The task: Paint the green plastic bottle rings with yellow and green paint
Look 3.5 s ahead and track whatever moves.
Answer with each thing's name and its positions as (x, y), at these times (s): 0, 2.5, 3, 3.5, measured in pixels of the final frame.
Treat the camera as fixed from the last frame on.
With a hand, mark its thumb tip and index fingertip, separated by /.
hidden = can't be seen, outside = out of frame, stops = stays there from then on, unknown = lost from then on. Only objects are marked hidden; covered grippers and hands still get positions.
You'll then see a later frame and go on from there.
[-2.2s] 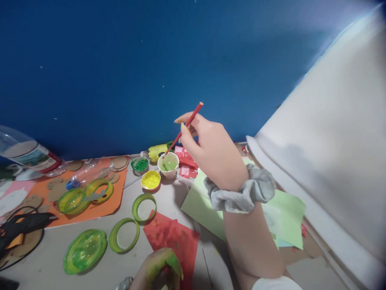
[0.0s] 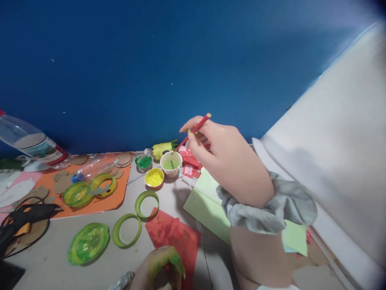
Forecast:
red-handled paintbrush: (189, 135) (196, 126) (221, 114) hidden
right hand: (191, 132)/(184, 137) (189, 120)/(196, 130) (210, 107)/(215, 121) unknown

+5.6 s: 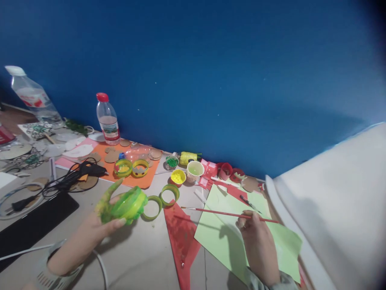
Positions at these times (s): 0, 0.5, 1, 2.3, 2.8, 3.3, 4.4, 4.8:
red-handled paintbrush: (228, 214) (233, 208) (217, 159) (186, 147) (188, 145) (228, 162) (235, 255) (238, 259)
green-painted plastic bottle bottom: (130, 205) (127, 201) (124, 197) (121, 198) (122, 198) (123, 199) (168, 257) (170, 256)
right hand: (254, 212)/(245, 213) (259, 208)/(247, 210) (216, 156)/(212, 158) (186, 143)/(186, 148) (188, 138)/(189, 145) (247, 153)/(239, 162) (279, 246)/(263, 251) (280, 257)/(263, 259)

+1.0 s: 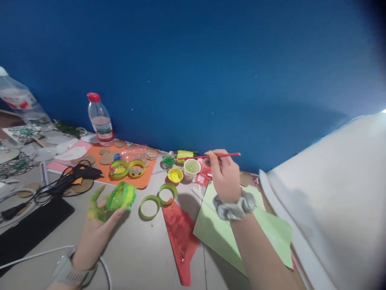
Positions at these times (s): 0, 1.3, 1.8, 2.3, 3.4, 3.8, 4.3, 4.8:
red-handled paintbrush: (212, 156) (182, 146) (184, 144) (222, 159) (232, 248) (235, 251) (243, 254) (239, 250)
green-painted plastic bottle bottom: (121, 199) (117, 199) (118, 200) (120, 201) (168, 255) stops
left hand: (125, 201)/(109, 184) (120, 202)/(104, 187) (117, 202)/(101, 185) (120, 206)/(105, 186) (171, 257)/(164, 218) (176, 259)/(168, 218) (175, 256)/(168, 215) (175, 253)/(168, 218)
right hand: (211, 154)/(207, 156) (181, 142)/(182, 147) (183, 137)/(185, 144) (240, 150)/(233, 159) (272, 237)/(257, 242) (273, 246)/(258, 250) (281, 254)/(263, 255) (278, 248)/(259, 249)

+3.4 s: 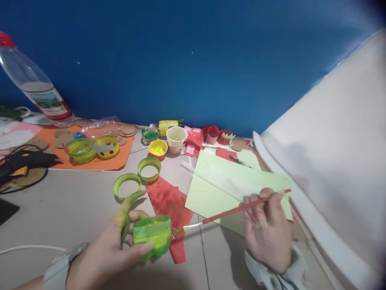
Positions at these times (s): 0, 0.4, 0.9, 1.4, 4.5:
red-handled paintbrush: (229, 213) (233, 215) (244, 216) (238, 212) (245, 215)
left hand: (150, 239)/(143, 196) (158, 240)/(148, 195) (156, 237)/(146, 191) (155, 233)/(146, 195) (152, 228)/(147, 192)
right hand: (280, 187)/(260, 199) (283, 198)/(263, 207) (296, 205)/(271, 212) (289, 199)/(264, 206) (299, 199)/(272, 210)

